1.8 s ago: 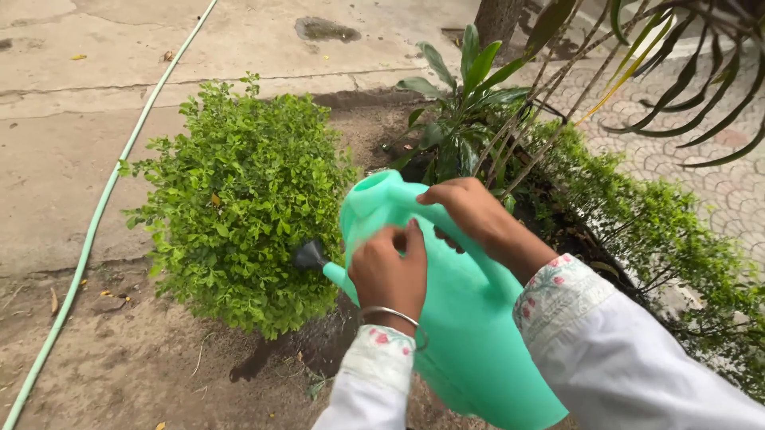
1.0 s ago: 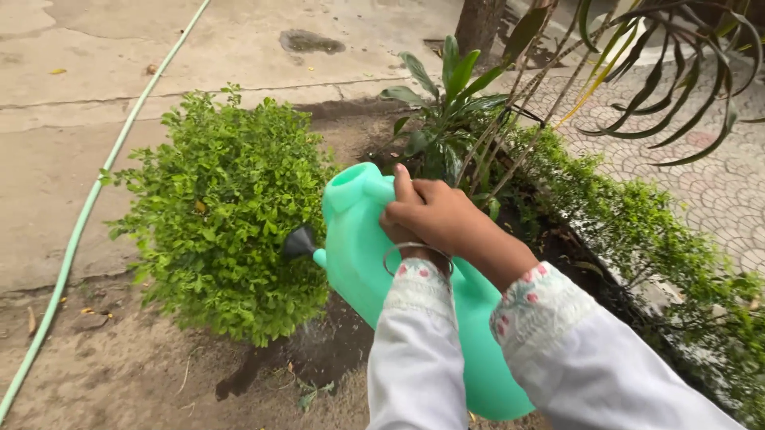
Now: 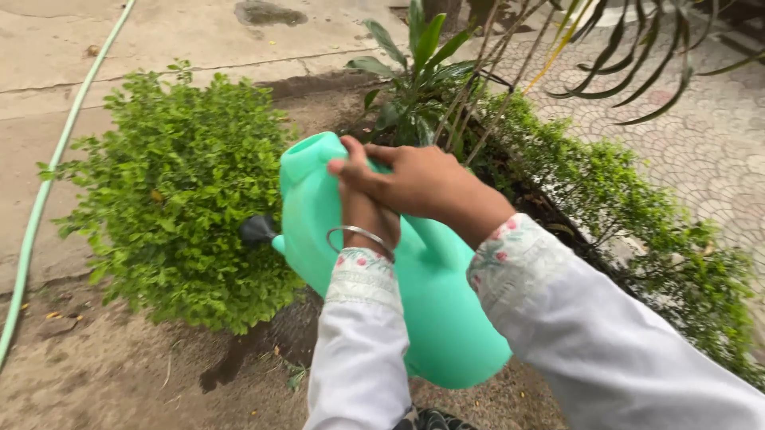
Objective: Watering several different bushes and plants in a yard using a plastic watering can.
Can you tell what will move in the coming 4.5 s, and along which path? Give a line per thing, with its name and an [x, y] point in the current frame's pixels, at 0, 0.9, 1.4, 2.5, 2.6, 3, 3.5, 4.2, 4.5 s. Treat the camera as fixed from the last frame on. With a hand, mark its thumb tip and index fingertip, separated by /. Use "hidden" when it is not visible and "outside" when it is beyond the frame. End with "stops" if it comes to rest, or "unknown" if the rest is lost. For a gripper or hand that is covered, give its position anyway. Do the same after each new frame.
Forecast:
mint green plastic watering can: [397, 260] [379, 264] [385, 256] [396, 272] [394, 272] [397, 275] [392, 267] [379, 254] [377, 254]
left hand: [341, 139]/[371, 146] [318, 137]/[344, 154] [371, 123]/[381, 133] [422, 155]/[388, 156] [421, 155]/[390, 161] [416, 155]/[387, 164] [413, 155]/[384, 160] [377, 164]/[371, 170] [381, 167]/[376, 164]
right hand: [345, 170]/[366, 155] [384, 227]/[399, 199] [396, 215]/[413, 184] [398, 219]/[421, 180] [398, 220]/[420, 179] [401, 219]/[422, 178] [396, 218]/[420, 178] [386, 199]/[398, 153] [389, 199]/[391, 148]

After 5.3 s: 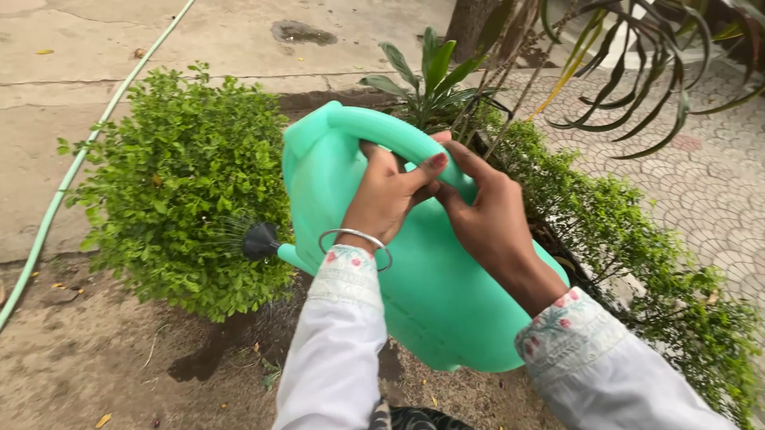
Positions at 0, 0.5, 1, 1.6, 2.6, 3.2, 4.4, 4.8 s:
mint green plastic watering can: [415, 239] [406, 231] [404, 225] [431, 209] [460, 181] [458, 176] [428, 233] [406, 227]
left hand: [438, 157]/[427, 139] [432, 151]/[420, 137] [438, 151]/[430, 141] [466, 137]/[465, 124] [482, 66]/[485, 63] [470, 71]/[467, 62] [439, 143]/[441, 131] [413, 151]/[421, 139]
right hand: [435, 187]/[445, 138] [438, 207]/[468, 128] [428, 206]/[452, 177] [451, 184]/[480, 159] [480, 128]/[493, 87] [475, 124]/[482, 80] [454, 195]/[458, 150] [429, 199]/[434, 161]

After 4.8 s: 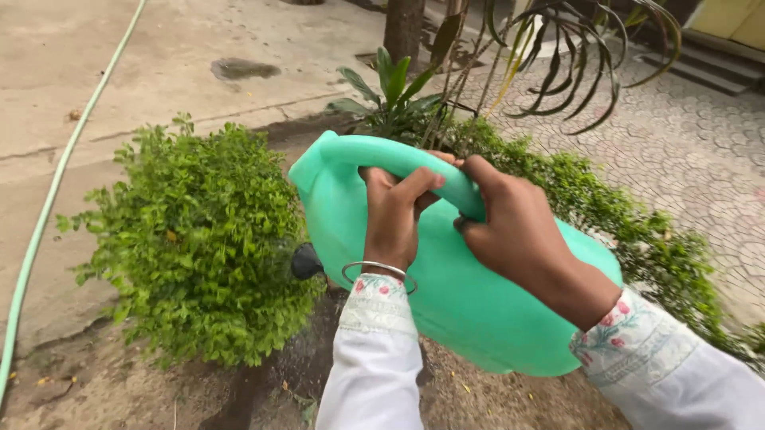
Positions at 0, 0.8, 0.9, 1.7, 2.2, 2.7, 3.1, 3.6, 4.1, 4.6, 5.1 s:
mint green plastic watering can: [445, 253] [446, 231] [451, 234] [446, 252] [460, 269] [457, 309] [442, 311] [443, 309] [451, 294] [455, 270] [466, 275]
left hand: [440, 173]/[446, 159] [459, 178]/[467, 162] [460, 177]/[476, 164] [465, 205]/[468, 185] [476, 222]/[476, 197] [483, 260]/[487, 237] [466, 263]/[470, 243] [466, 255]/[467, 238] [466, 239]/[467, 223] [463, 225]/[462, 205] [464, 223]/[465, 201]
right hand: [464, 221]/[464, 180] [471, 219]/[483, 179] [472, 219]/[484, 181] [474, 243]/[481, 204] [486, 252]/[496, 215] [488, 297]/[499, 258] [469, 297]/[479, 260] [470, 289]/[480, 256] [472, 271]/[481, 236] [473, 250]/[474, 210] [479, 251]/[478, 208]

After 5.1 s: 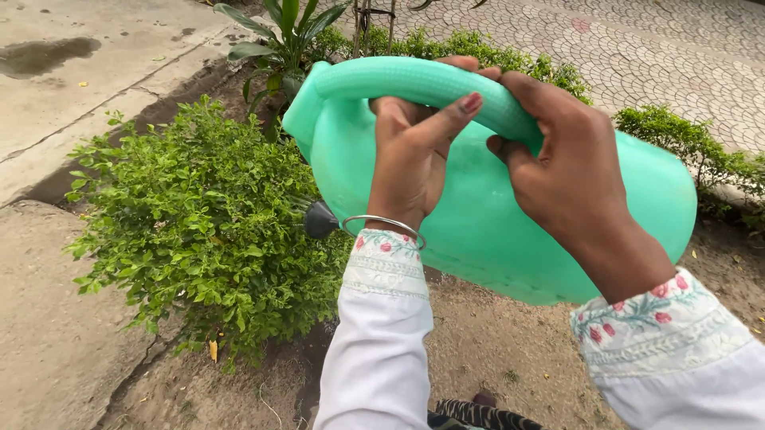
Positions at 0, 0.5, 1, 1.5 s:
mint green plastic watering can: [484, 183] [483, 156] [480, 164] [480, 171]
left hand: [476, 102]/[473, 65] [452, 74]/[452, 40] [451, 86]/[445, 50] [486, 92]/[483, 58]
right hand: [500, 144]/[497, 72] [497, 115]/[483, 36] [496, 126]/[485, 48] [505, 147]/[538, 62]

